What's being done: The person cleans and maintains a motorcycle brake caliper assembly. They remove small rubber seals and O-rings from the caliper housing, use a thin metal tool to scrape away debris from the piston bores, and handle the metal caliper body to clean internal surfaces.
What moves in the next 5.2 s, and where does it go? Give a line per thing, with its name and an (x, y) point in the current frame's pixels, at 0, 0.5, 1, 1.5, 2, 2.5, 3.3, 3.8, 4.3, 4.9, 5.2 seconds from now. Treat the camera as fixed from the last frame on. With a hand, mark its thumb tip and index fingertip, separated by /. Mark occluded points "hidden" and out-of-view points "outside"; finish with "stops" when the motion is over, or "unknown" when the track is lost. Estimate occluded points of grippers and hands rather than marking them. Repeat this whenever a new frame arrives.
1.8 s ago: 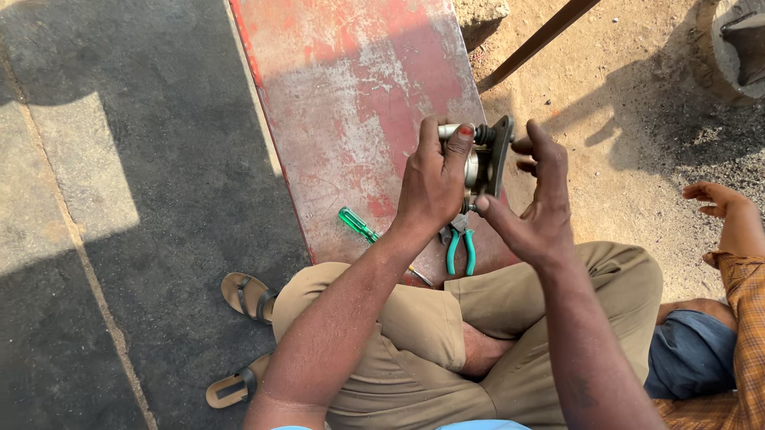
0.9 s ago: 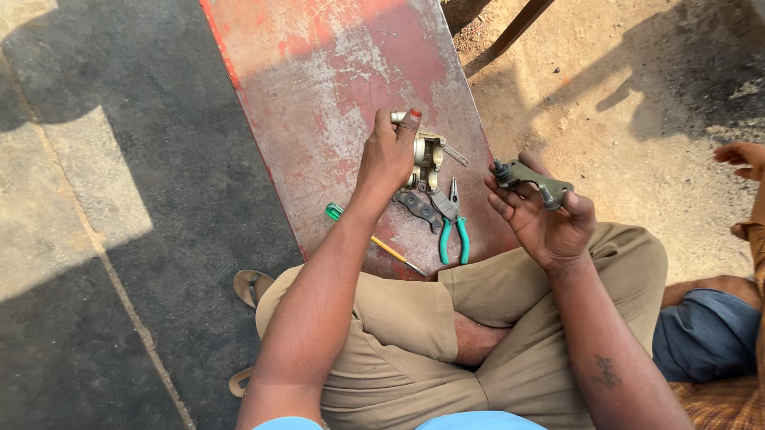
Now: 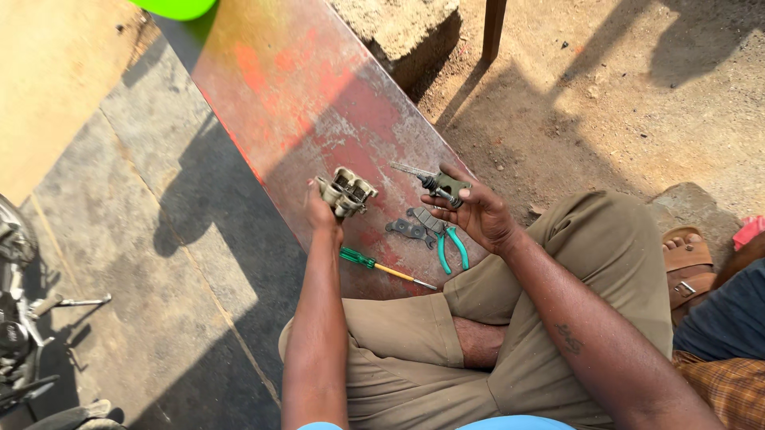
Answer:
silver brake caliper body: (345, 192) (354, 242) (370, 243) (438, 301) (443, 328) hidden hidden (360, 194) (384, 193) (395, 216) (395, 216)
dark caliper mounting bracket with pins: (449, 189) (447, 209) (470, 203) (462, 204) (454, 205) (450, 210) (455, 199) (457, 169) (465, 153) (472, 212) (466, 207)
small black rubber boot: (429, 183) (426, 200) (428, 197) (430, 194) (431, 191) (428, 200) (434, 196) (435, 164) (446, 149) (450, 204) (442, 201)
left hand: (312, 182)/(326, 180) (317, 212)/(334, 216) (319, 206)/(335, 209) (382, 247)/(398, 253) (419, 276)/(438, 288) unknown
right hand: (463, 192)/(441, 165) (453, 196)/(435, 175) (483, 192)/(475, 170) (541, 148)/(543, 125) (449, 195)/(438, 177) (444, 195)/(434, 185) (448, 187)/(438, 182) (455, 159)/(446, 150) (461, 148)/(456, 130) (470, 213)/(462, 190) (467, 211)/(461, 185)

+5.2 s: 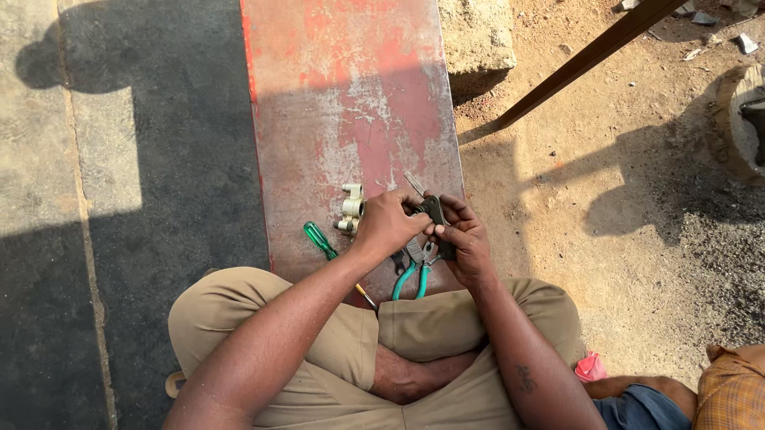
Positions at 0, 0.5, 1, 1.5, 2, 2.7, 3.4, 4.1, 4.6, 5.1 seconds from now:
dark caliper mounting bracket with pins: (438, 223) (435, 220) (425, 206) (404, 206) (408, 205) (415, 195) stops
small black rubber boot: (417, 209) (414, 212) (407, 199) (389, 170) (389, 167) (369, 194) (407, 202) stops
left hand: (427, 218)/(418, 211) (425, 216)/(407, 210) (418, 201)/(415, 187) (408, 173)/(399, 163) (408, 175)/(398, 162) (369, 198)/(366, 184) (396, 210)/(394, 197) (397, 207)/(393, 195) (399, 203)/(400, 198) (401, 203)/(402, 198)
right hand: (438, 228)/(441, 197) (439, 222)/(443, 194) (428, 207)/(426, 185) (417, 221)/(403, 199) (413, 219)/(408, 198) (427, 202)/(426, 180) (421, 216)/(425, 192) stops

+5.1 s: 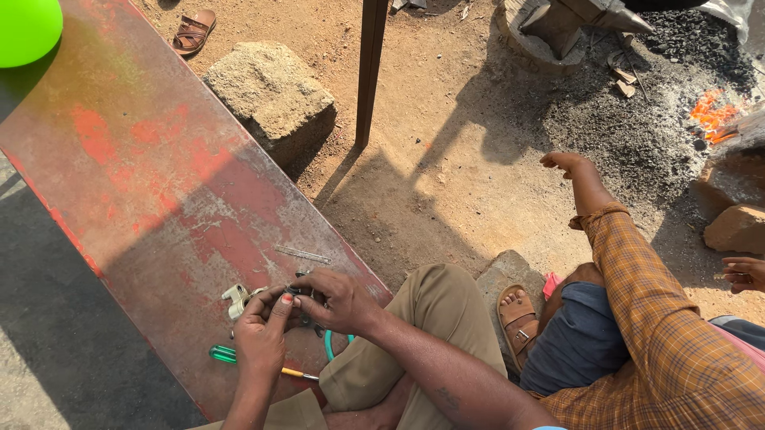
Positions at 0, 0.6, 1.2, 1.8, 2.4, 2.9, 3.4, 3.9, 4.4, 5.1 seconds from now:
left hand: (285, 297)/(288, 289) (285, 297)/(287, 289) (289, 296)/(290, 288) (291, 296)/(293, 298) (294, 295)/(299, 297) (295, 296)/(300, 299) (289, 297)/(295, 298) (292, 296)/(297, 296) stops

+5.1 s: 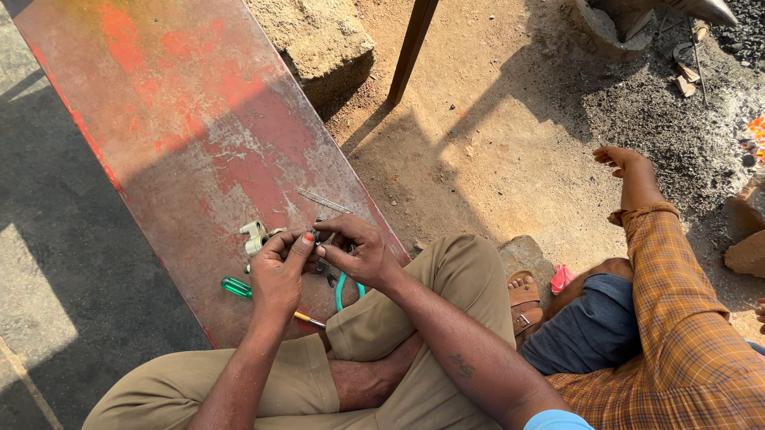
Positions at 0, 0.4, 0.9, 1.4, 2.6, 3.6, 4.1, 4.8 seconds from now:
left hand: (308, 238)/(313, 234) (311, 240)/(313, 231) (310, 242)/(313, 231) (304, 233)/(298, 218) (302, 234)/(302, 223) (304, 231)/(306, 231) stops

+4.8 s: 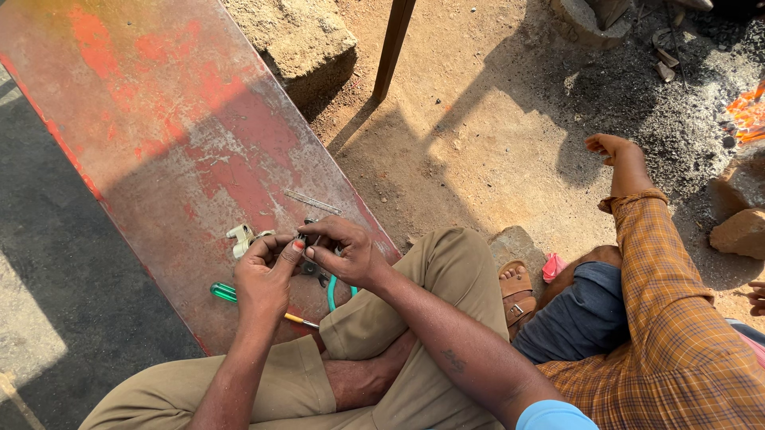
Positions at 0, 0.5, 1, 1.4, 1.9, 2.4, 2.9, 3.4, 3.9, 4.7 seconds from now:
small black rubber boot: (302, 240) (305, 237) (304, 241) (315, 239) (320, 236) (316, 239) (286, 237) (278, 233) stops
left hand: (297, 243)/(296, 240) (298, 244)/(293, 232) (299, 250)/(294, 231) (311, 248)/(302, 228) (319, 250)/(313, 231) (309, 245)/(312, 234) (285, 245)/(278, 230) (274, 241)/(268, 226) (279, 241)/(273, 225) (281, 240)/(274, 224)
right hand: (311, 252)/(303, 231) (312, 251)/(306, 230) (315, 247)/(309, 231) (327, 243)/(320, 230) (333, 240)/(329, 224) (327, 251)/(322, 230) (300, 243)/(292, 231) (293, 243)/(286, 227) stops

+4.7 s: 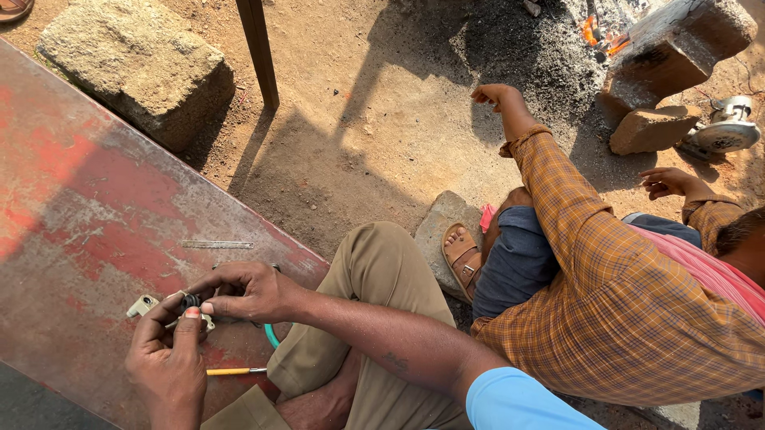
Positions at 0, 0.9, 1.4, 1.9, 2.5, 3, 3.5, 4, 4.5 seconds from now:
small black rubber boot: (191, 300) (192, 301) (193, 304) (194, 302) (214, 302) (228, 297) (237, 290) (227, 297) (229, 300)
left hand: (192, 311)/(180, 297) (191, 311)/(182, 298) (187, 311)/(184, 309) (189, 311)/(190, 309) (201, 309)/(209, 299) (221, 305)/(221, 295) (223, 312)/(214, 297) (212, 318)/(211, 311) (216, 316)/(219, 313)
right hand: (208, 309)/(192, 292) (207, 309)/(191, 293) (208, 315)/(191, 294) (208, 313)/(191, 292) (224, 312)/(209, 292) (240, 306)/(225, 285) (248, 292)/(234, 280) (248, 298)/(236, 282) (247, 297)/(246, 291)

